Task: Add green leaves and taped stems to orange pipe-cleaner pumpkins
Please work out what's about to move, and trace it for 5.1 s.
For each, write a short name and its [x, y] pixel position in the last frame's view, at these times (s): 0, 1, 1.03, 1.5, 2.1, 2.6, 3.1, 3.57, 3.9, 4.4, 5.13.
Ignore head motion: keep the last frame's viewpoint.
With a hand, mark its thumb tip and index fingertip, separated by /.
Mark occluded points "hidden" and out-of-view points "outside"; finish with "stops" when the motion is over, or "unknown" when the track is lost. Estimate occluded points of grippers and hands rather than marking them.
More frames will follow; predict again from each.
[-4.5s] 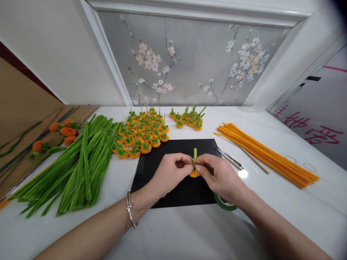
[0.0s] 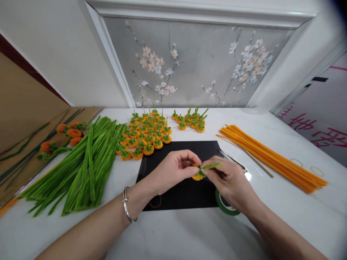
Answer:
orange pipe-cleaner pumpkin with green stem: [199, 173] [200, 170] [200, 170] [199, 171] [195, 179] [193, 175] [195, 176] [196, 184] [196, 178] [192, 174] [191, 175]
left hand: [202, 171]/[202, 167] [198, 165]/[203, 172] [197, 165]/[202, 172] [196, 165]/[200, 171] [199, 171]/[195, 180] [194, 168]/[192, 175] [197, 163]/[199, 177] [201, 182]/[203, 178] [202, 175]/[201, 177] [196, 171]/[197, 173] [195, 172]/[190, 177]
right hand: [205, 169]/[199, 173] [205, 168]/[203, 172] [205, 168]/[202, 171] [206, 166]/[204, 172] [201, 162]/[199, 167] [199, 168]/[196, 163] [201, 165]/[199, 170] [199, 168]/[198, 173] [201, 163]/[200, 167] [200, 171]/[199, 177] [198, 171]/[200, 180]

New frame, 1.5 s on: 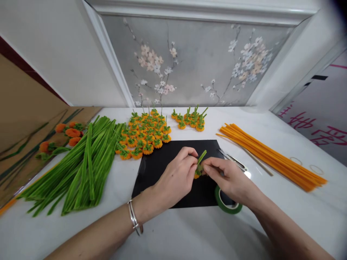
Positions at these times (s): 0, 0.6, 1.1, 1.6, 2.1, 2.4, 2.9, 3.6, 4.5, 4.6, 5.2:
orange pipe-cleaner pumpkin with green stem: [198, 170] [194, 178] [192, 174] [194, 175] [195, 183] [195, 177] [191, 173] [190, 174] [195, 167] [195, 168] [189, 171]
left hand: [195, 164]/[200, 170] [198, 170]/[194, 179] [193, 167]/[191, 174] [196, 162]/[198, 176] [200, 181]/[202, 177] [201, 174]/[200, 176] [195, 170]/[196, 172] [194, 171]/[189, 176] [192, 164]/[194, 174] [193, 166]/[196, 175] [194, 168]/[188, 174]
right hand: [205, 165]/[203, 171] [200, 161]/[198, 166] [198, 167]/[195, 162] [199, 164]/[198, 169] [198, 167]/[197, 172] [200, 162]/[199, 166] [199, 170]/[198, 176] [197, 170]/[199, 179] [204, 159]/[203, 164] [198, 163]/[200, 172] [196, 168]/[195, 162]

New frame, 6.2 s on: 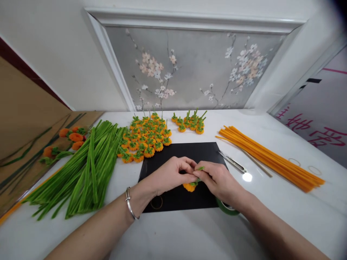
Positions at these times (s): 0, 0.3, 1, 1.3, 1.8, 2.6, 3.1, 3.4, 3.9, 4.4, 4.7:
orange pipe-cleaner pumpkin with green stem: [191, 184] [191, 177] [192, 171] [194, 169] [197, 172] [196, 165] [196, 170] [193, 167] [194, 174] [193, 169] [193, 177]
left hand: [197, 179]/[198, 183] [194, 170]/[191, 176] [197, 173]/[199, 175] [195, 171]/[201, 170] [198, 166]/[201, 167] [201, 172]/[199, 163] [193, 158]/[200, 161] [201, 174]/[198, 165] [193, 157]/[199, 164] [200, 177]/[199, 167] [197, 163]/[200, 165]
right hand: [197, 171]/[198, 181] [197, 172]/[200, 182] [198, 166]/[201, 174] [199, 167]/[200, 173] [202, 166]/[201, 171] [203, 164]/[203, 170] [204, 167]/[202, 172] [201, 165]/[199, 169] [202, 169]/[199, 174] [201, 167]/[201, 173] [200, 172]/[200, 180]

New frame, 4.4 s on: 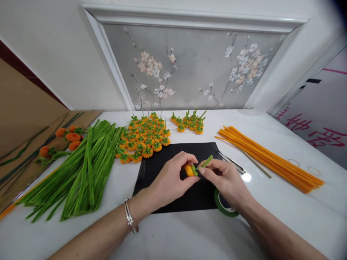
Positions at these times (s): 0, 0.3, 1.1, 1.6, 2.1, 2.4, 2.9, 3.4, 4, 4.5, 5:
orange pipe-cleaner pumpkin with green stem: [192, 170] [192, 178] [191, 180] [190, 179] [187, 187] [188, 191] [190, 189] [194, 177] [188, 192] stops
left hand: [199, 178]/[198, 168] [196, 164]/[199, 166] [192, 181]/[204, 169] [193, 175]/[197, 166] [193, 170]/[199, 170] [194, 185]/[202, 175] [195, 185]/[197, 174] [190, 179]/[194, 187] [199, 187]/[203, 175] [201, 192]/[201, 178] [202, 186]/[196, 188]
right hand: [200, 168]/[200, 174] [199, 173]/[199, 181] [198, 177]/[200, 177] [198, 176]/[198, 184] [197, 179]/[194, 186] [198, 180]/[194, 190] [197, 176]/[202, 189] [196, 176]/[201, 186] [195, 178]/[200, 188] [199, 174]/[200, 184] [198, 173]/[196, 176]

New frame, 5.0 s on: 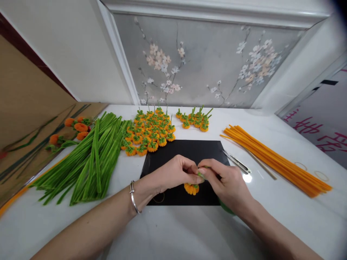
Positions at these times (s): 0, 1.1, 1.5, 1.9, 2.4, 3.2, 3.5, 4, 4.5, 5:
orange pipe-cleaner pumpkin with green stem: [192, 186] [189, 177] [193, 189] [193, 191] [190, 190] [191, 187] [192, 182] [193, 186] [192, 181] [196, 177]
left hand: [206, 181]/[199, 183] [198, 175]/[191, 178] [203, 179]/[203, 187] [203, 187]/[199, 185] [201, 185]/[193, 184] [202, 183]/[197, 184] [201, 175]/[195, 178] [203, 178]/[207, 189] [200, 186]/[195, 187] [204, 189]/[207, 180]
right hand: [203, 169]/[200, 171] [209, 164]/[204, 162] [202, 169]/[203, 177] [202, 170]/[201, 175] [203, 172]/[202, 181] [204, 172]/[206, 183] [204, 171]/[210, 182] [206, 171]/[211, 185] [203, 173]/[210, 186] [206, 169]/[212, 183]

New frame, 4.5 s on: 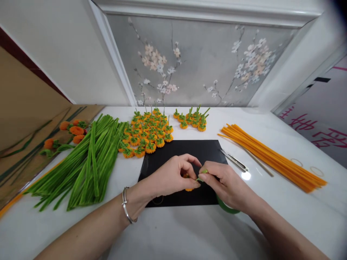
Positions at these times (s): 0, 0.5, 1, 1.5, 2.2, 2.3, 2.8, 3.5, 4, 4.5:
orange pipe-cleaner pumpkin with green stem: [190, 181] [194, 177] [191, 179] [194, 171] [186, 168] [186, 166] [185, 158] [178, 155] [169, 146] [168, 150]
roll of green floral tape: [229, 200] [229, 200] [229, 200] [229, 200] [229, 200] [229, 200] [229, 200] [229, 200] [218, 187] hidden
left hand: [199, 187]/[194, 188] [203, 190]/[205, 181] [199, 177]/[195, 179] [204, 182]/[202, 172] [195, 165]/[193, 168] [195, 164]/[192, 166] [194, 149]/[194, 148] [187, 146]/[187, 149] [180, 139]/[176, 143] [179, 143]/[176, 146]
right hand: [201, 173]/[208, 186] [204, 170]/[210, 183] [202, 165]/[208, 177] [202, 159]/[204, 170] [192, 150]/[200, 160] [191, 148]/[200, 158] [192, 144]/[198, 154] [196, 155]/[195, 163] [206, 170]/[202, 162] unknown

